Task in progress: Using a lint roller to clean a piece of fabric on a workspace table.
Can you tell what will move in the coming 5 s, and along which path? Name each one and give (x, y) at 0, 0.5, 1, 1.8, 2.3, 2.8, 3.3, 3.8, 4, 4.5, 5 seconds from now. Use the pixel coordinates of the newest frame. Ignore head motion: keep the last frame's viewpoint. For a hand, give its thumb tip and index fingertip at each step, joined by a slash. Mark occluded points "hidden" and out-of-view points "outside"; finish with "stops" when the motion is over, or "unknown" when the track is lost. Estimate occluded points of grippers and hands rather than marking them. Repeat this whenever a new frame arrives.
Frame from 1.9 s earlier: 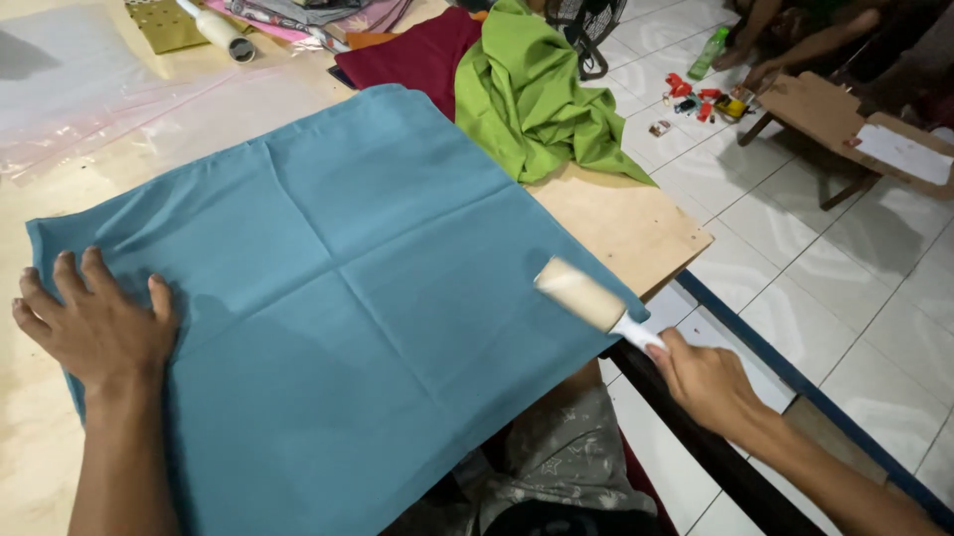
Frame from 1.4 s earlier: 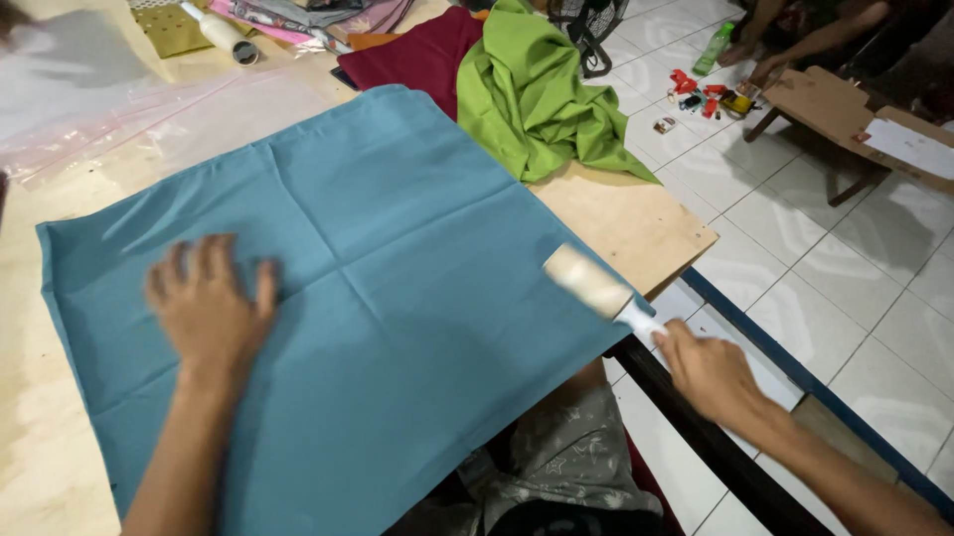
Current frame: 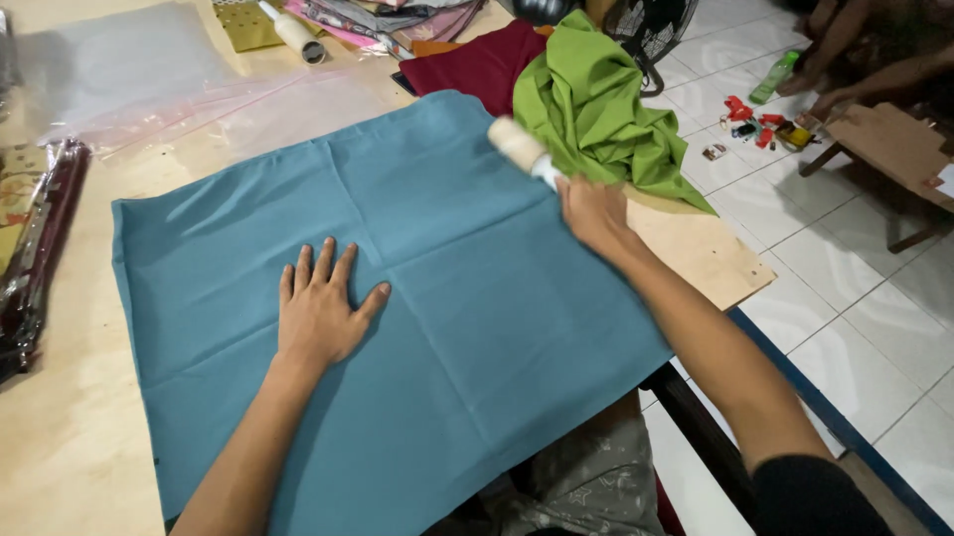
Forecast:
lint roller with white handle: (526, 150) (504, 93) (485, 82) (638, 65) (689, 325) (683, 353) (621, 387) (575, 469) (521, 401) (420, 501) outside
left hand: (388, 289)/(352, 250) (390, 287)/(354, 248) (390, 281)/(353, 242) (384, 284)/(350, 244) (387, 290)/(350, 249) (379, 294)/(347, 252) (379, 293)/(344, 253) (379, 289)/(343, 245) (347, 290)/(311, 244) (186, 405)/(158, 355) (185, 405)/(156, 356)
right hand: (556, 175)/(577, 191) (525, 117)/(539, 137) (512, 114)/(527, 128) (643, 48)/(632, 61) (725, 323)/(698, 299) (719, 331)/(692, 311) (661, 359)/(635, 347) (603, 408)/(572, 404) (586, 389)/(556, 377) (504, 449)/(464, 458) (414, 530)/(366, 535)

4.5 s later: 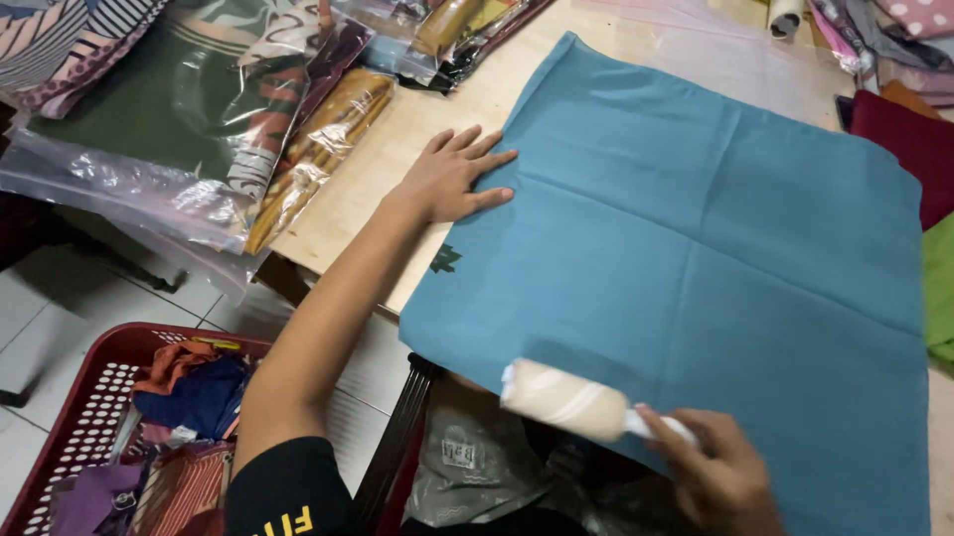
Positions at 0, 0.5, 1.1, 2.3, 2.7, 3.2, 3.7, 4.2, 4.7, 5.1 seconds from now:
lint roller with white handle: (578, 405) (485, 376) (480, 418) (695, 300) (708, 165) (757, 84) (819, 137) (772, 148) (922, 142) (749, 215)
left hand: (511, 195)/(517, 152) (510, 194)/(515, 151) (510, 189)/(517, 151) (626, 449)/(672, 429) (648, 448)/(670, 422) unknown
right hand: (675, 448)/(645, 417) (578, 415)/(545, 382) (577, 421)/(540, 397) (765, 327)/(755, 305) (766, 193)/(761, 176) (790, 132)/(799, 112) (833, 198)/(848, 192) (780, 197)/(802, 190) (900, 188)/(920, 204) (762, 267)/(784, 268)

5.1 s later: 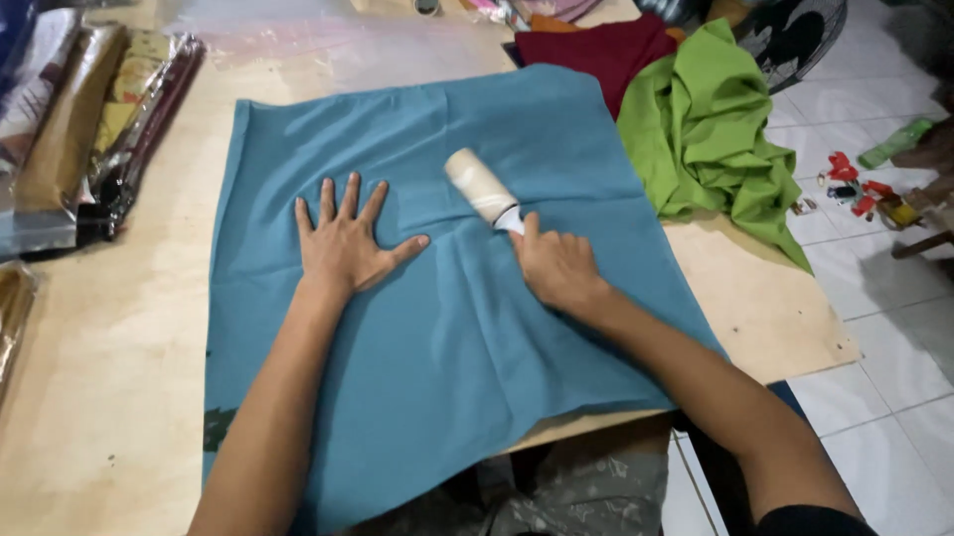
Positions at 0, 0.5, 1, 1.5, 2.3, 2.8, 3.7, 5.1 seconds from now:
lint roller with white handle: (486, 192) (674, 187) (537, 250) (656, 238) (692, 329) (613, 362) (611, 373) (486, 247)
left hand: (425, 242)/(383, 186) (432, 247)/(385, 186) (435, 253)/(387, 188) (431, 252)/(384, 188) (428, 252)/(381, 185) (428, 250)/(381, 185) (428, 251)/(381, 186) (487, 295)/(465, 302)
right hand: (520, 231)/(539, 218) (672, 224)/(696, 235) (566, 304)/(588, 293) (655, 300)/(679, 310) (713, 392)/(712, 417) (668, 423)/(666, 456) (669, 434)/(659, 455) (587, 206)/(588, 169)

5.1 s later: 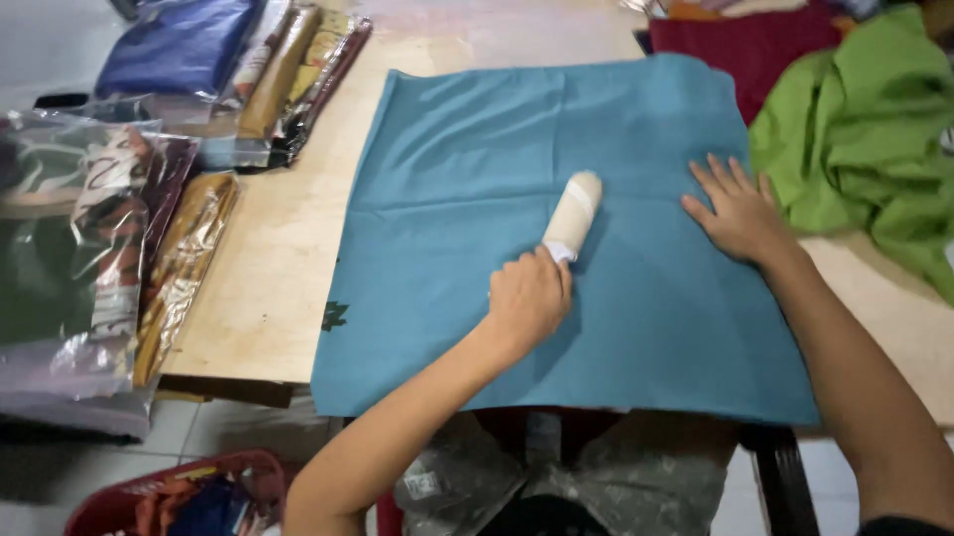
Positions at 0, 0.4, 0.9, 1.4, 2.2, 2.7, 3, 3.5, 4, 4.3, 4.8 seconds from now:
lint roller with white handle: (571, 219) (357, 223) (549, 140) (386, 114) (499, 91) (351, 86) (472, 89) (455, 75) (338, 90) (334, 108) (334, 108)
left hand: (562, 263)/(542, 267) (367, 261)/(356, 279) (532, 175)/(522, 186) (388, 143)/(377, 160) (494, 116)/(483, 132) (366, 118)/(360, 125) (466, 122)/(454, 138) (450, 112)/(449, 123) (334, 117)/(315, 115) (434, 211)/(409, 176) (396, 294)/(368, 268)
right hand: (684, 197)/(695, 162) (684, 196)/(692, 163) (724, 181)/(729, 145) (702, 198)/(710, 166) (706, 200)/(725, 161) (706, 200)/(724, 162) (706, 202)/(725, 163) (705, 200)/(723, 162) (708, 198)/(728, 160) (722, 188)/(750, 147) (721, 318)/(741, 287)

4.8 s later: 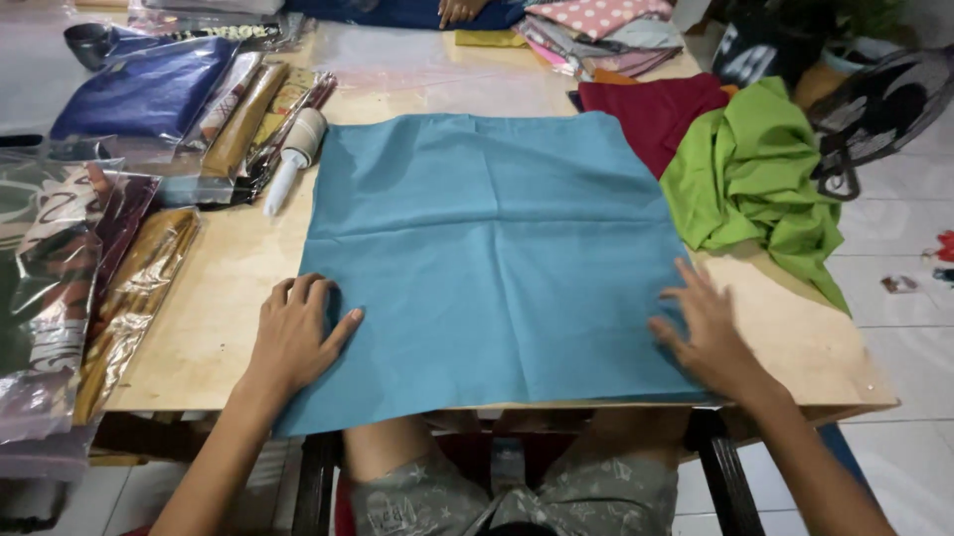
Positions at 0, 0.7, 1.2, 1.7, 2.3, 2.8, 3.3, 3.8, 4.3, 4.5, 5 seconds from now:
teal fabric with floral print: (498, 249) (498, 249) (498, 249) (498, 249) (493, 246) (495, 243) (499, 262) (503, 334) (501, 270) (495, 263) (492, 251)
left hand: (357, 315)/(330, 292) (429, 429)/(441, 360) (394, 400)/(415, 384) (341, 414)/(366, 379) (298, 369)/(310, 338) (261, 359)/(291, 346) (307, 479)/(297, 405) (213, 468)/(221, 472) (305, 228)/(303, 224) (321, 200)/(320, 194) (328, 159)/(317, 151)
right hand: (648, 320)/(663, 295) (601, 412)/(606, 356) (535, 407)/(532, 358) (681, 398)/(644, 337) (488, 415)/(489, 347) (667, 373)/(623, 328) (797, 408)/(732, 370) (855, 474)/(794, 445) (680, 215)/(676, 219) (653, 193)/(643, 179) (627, 170)/(638, 168)

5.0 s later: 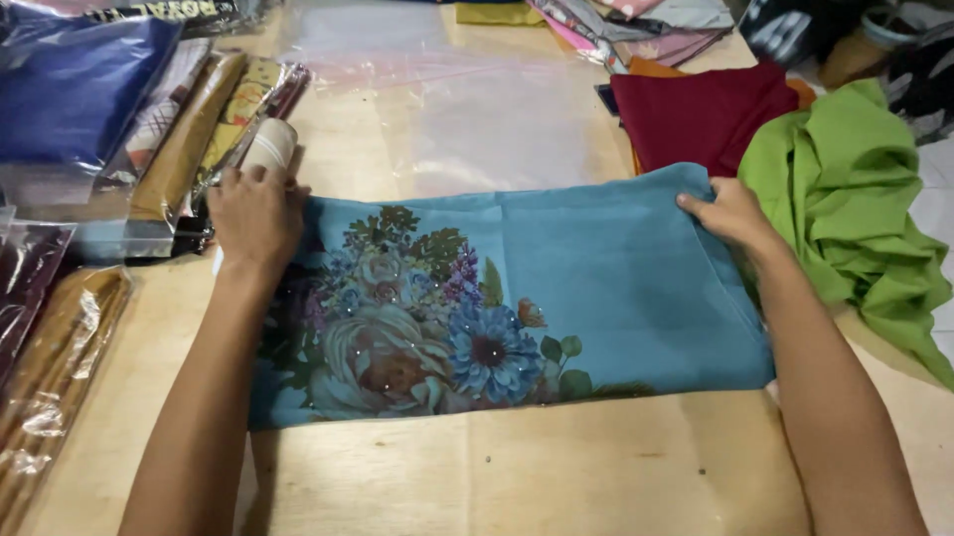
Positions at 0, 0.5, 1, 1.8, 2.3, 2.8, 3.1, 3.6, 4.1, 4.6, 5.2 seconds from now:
lint roller with white handle: (268, 155) (255, 162) (491, 175) (775, 284) (789, 302) (898, 400) (646, 329) (737, 281) (520, 314) (727, 273) (793, 315)
teal fabric with floral print: (510, 301) (505, 300) (505, 300) (500, 290) (509, 318) (502, 410) (496, 386) stops
left hand: (300, 194)/(284, 184) (246, 203)/(218, 208) (464, 286)/(444, 266) (304, 361)/(242, 353) (268, 440)/(246, 410) (310, 532)/(249, 450) (449, 392)/(438, 334) (472, 381)/(471, 321) (472, 377)/(467, 319) (470, 380)/(462, 317) (468, 381)/(455, 317)
right hand: (677, 197)/(689, 193) (707, 216)/(725, 194) (603, 305)/(569, 287) (766, 346)/(799, 364) (784, 400)/(791, 390) (873, 482)/(872, 501) (657, 449)/(684, 418) (749, 348)/(776, 332) (573, 387)/(586, 360) (732, 354)/(758, 349) (793, 390)/(823, 378)

